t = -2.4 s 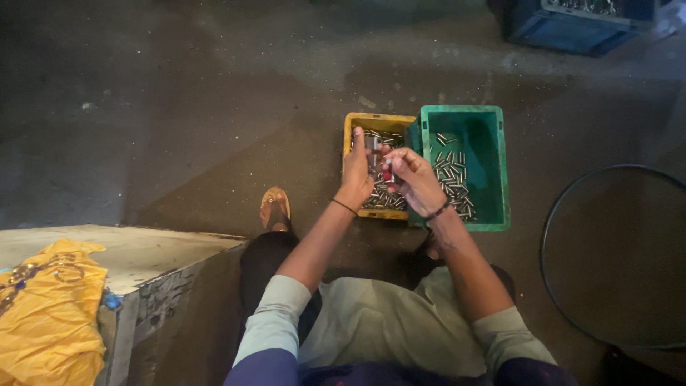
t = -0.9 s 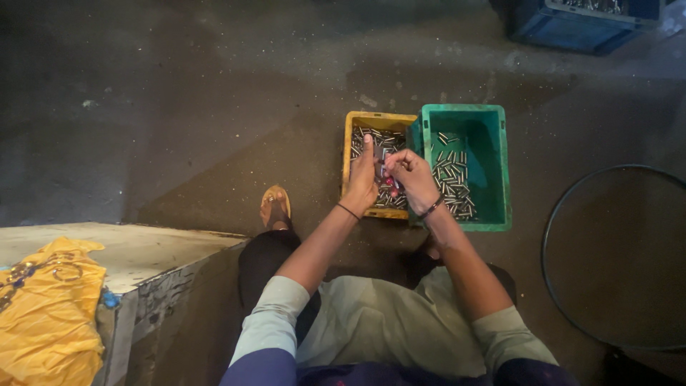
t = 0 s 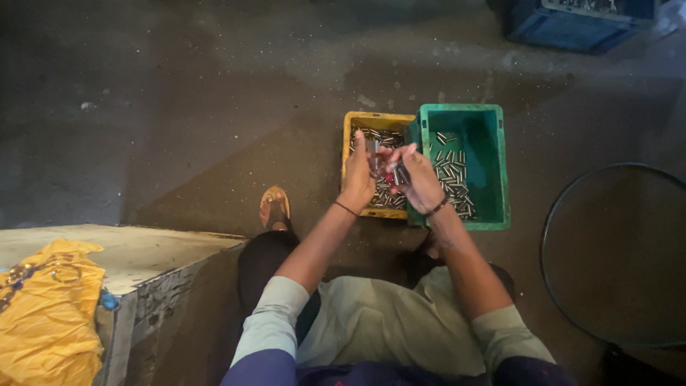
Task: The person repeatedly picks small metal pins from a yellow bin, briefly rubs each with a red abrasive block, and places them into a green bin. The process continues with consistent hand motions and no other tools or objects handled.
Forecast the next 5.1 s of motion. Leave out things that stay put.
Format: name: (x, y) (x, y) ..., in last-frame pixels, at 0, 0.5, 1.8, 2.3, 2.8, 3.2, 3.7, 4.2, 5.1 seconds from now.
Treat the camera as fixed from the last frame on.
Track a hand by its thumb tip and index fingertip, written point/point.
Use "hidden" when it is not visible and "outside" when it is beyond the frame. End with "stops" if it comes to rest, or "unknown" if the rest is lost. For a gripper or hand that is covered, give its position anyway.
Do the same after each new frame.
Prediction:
gray slotted metal gauge block: (373, 153) (369, 151) (385, 161) (378, 145) (374, 151) (382, 159) (375, 146) (402, 160) (406, 161)
left hand: (358, 133)/(380, 150) (352, 131)/(378, 146) (374, 135)/(383, 154) (356, 133)/(375, 146) (354, 133)/(367, 150) (367, 138)/(382, 158) (353, 132)/(369, 146) (384, 144)/(396, 158) (390, 147)/(400, 164)
right hand: (408, 149)/(394, 161) (377, 173)/(376, 177) (393, 165)/(391, 164) (378, 172)/(377, 172) (394, 162)/(390, 156) (390, 164)/(387, 158) (399, 150)/(401, 135) (410, 172)/(420, 136) (422, 212)/(415, 180)

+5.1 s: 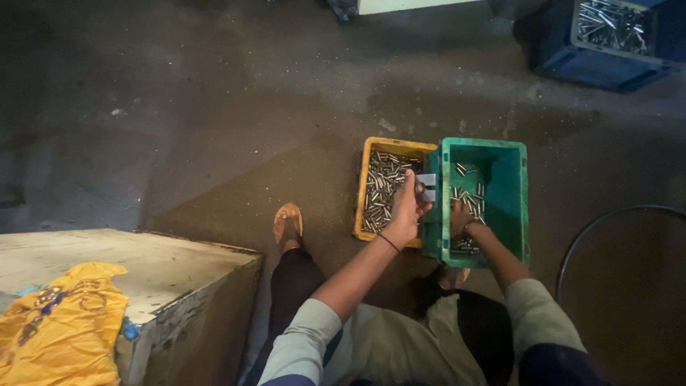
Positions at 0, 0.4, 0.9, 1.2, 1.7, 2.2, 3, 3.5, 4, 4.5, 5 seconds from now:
gray slotted metal gauge block: (424, 188) (423, 188) (422, 187) (424, 187) (423, 187) (423, 185) (424, 185) (423, 183) (419, 181) (414, 171) (413, 160)
handful of small metal pins: hidden hidden hidden hidden hidden hidden (460, 207) (487, 196) (480, 197) (461, 179) (416, 182)
left hand: (409, 173)/(418, 190) (406, 173)/(415, 186) (407, 172)/(416, 188) (408, 173)/(417, 188) (407, 171)/(416, 189) (406, 171)/(415, 187) (407, 170)/(416, 188) (406, 170)/(415, 187) (402, 168)/(412, 186) (399, 170)/(411, 175) (401, 161)/(415, 166)
right hand: (436, 239)/(431, 206) (446, 238)/(435, 202) (435, 227)/(428, 199) (432, 232)/(426, 205) (426, 216)/(437, 195) (434, 208)/(445, 190) (440, 204)/(448, 195) (499, 181)/(490, 181) (491, 166)/(478, 173) (475, 157)/(458, 160) (408, 179)/(412, 174)

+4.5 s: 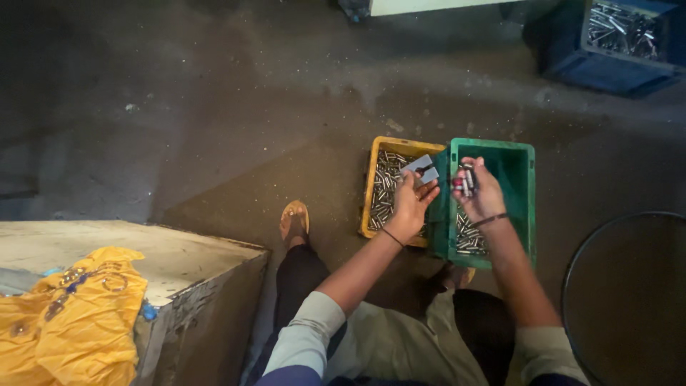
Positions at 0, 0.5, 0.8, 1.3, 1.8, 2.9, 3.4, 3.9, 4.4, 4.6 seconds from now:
gray slotted metal gauge block: (420, 172) (420, 160) (409, 168) (421, 176) (423, 179) (408, 169) (413, 177) (397, 168) (391, 167) (394, 172)
handful of small metal pins: (467, 180) (423, 182) (432, 175) (441, 185) (442, 186) (432, 184) (435, 184) (424, 190) (425, 191) (417, 194)
left hand: (406, 170)/(417, 175) (408, 161)/(421, 166) (394, 153)/(410, 164) (407, 157)/(425, 176) (412, 160)/(425, 179) (391, 153)/(406, 168) (402, 156)/(417, 174) (379, 151)/(397, 169) (371, 152)/(389, 165) (374, 155)/(394, 169)
right hand: (482, 158)/(465, 161) (415, 179)/(419, 173) (434, 174)/(435, 166) (428, 183)/(429, 178) (430, 181)/(429, 181) (429, 176)/(426, 176) (424, 180)/(421, 177) (408, 189)/(416, 188) (407, 191)/(409, 186) (400, 197)/(412, 190)

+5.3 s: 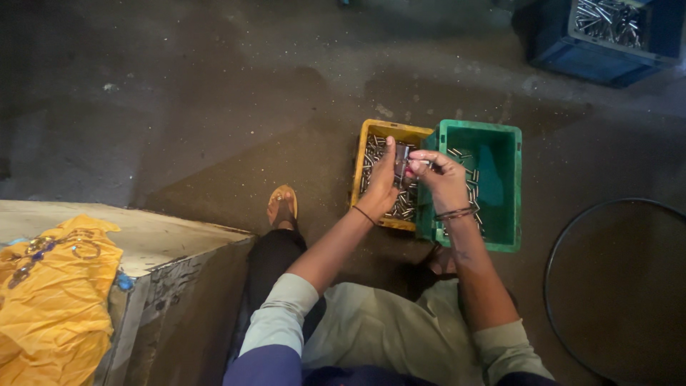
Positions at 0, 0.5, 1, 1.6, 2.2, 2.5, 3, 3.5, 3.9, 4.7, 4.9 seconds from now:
gray slotted metal gauge block: (401, 160) (402, 162) (402, 164) (383, 154) (394, 159) (398, 160) (400, 163) (390, 157) (398, 159) stops
handful of small metal pins: (427, 166) (425, 168) (425, 171) (405, 176) (421, 168) stops
left hand: (388, 139)/(404, 158) (389, 140)/(403, 159) (392, 139)/(402, 159) (363, 133)/(379, 149) (380, 138)/(397, 153) (385, 139)/(400, 154) (389, 141)/(400, 158) (378, 136)/(397, 151) (385, 138)/(412, 152) (382, 138)/(396, 153) (385, 141)/(400, 156)
right hand: (414, 164)/(413, 156) (410, 162)/(409, 159) (409, 165)/(409, 166) (388, 175)/(397, 171) (413, 158)/(406, 159) (409, 167)/(407, 161) (408, 166)/(409, 164) (421, 155)/(419, 160) (403, 166)/(405, 160) (405, 166)/(404, 161) (408, 167)/(409, 159)

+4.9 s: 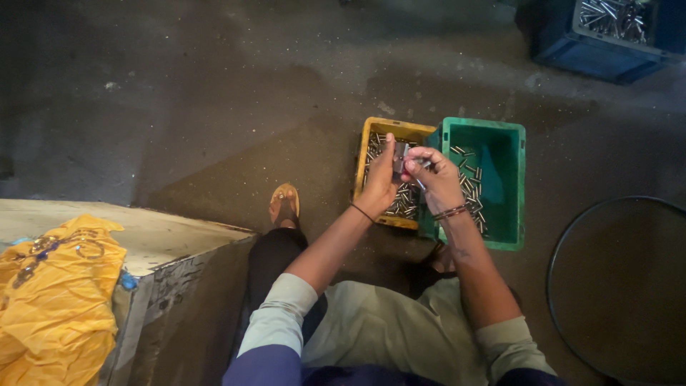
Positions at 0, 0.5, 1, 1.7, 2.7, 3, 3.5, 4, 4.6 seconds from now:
gray slotted metal gauge block: (400, 157) (403, 159) (404, 161) (380, 150) (394, 156) (396, 160) (402, 161) (394, 156) (395, 156)
left hand: (386, 137)/(401, 152) (390, 138)/(403, 155) (394, 138)/(404, 155) (366, 131)/(382, 139) (380, 138)/(400, 149) (384, 139)/(400, 153) (392, 139)/(399, 156) (385, 134)/(400, 146) (385, 133)/(408, 145)
right hand: (409, 163)/(411, 155) (416, 158)/(415, 158) (412, 159)/(412, 162) (405, 169)/(406, 163) (422, 151)/(418, 153) (416, 154)/(410, 155) (408, 162)/(414, 162) (424, 155)/(419, 160) (412, 156)/(409, 151)

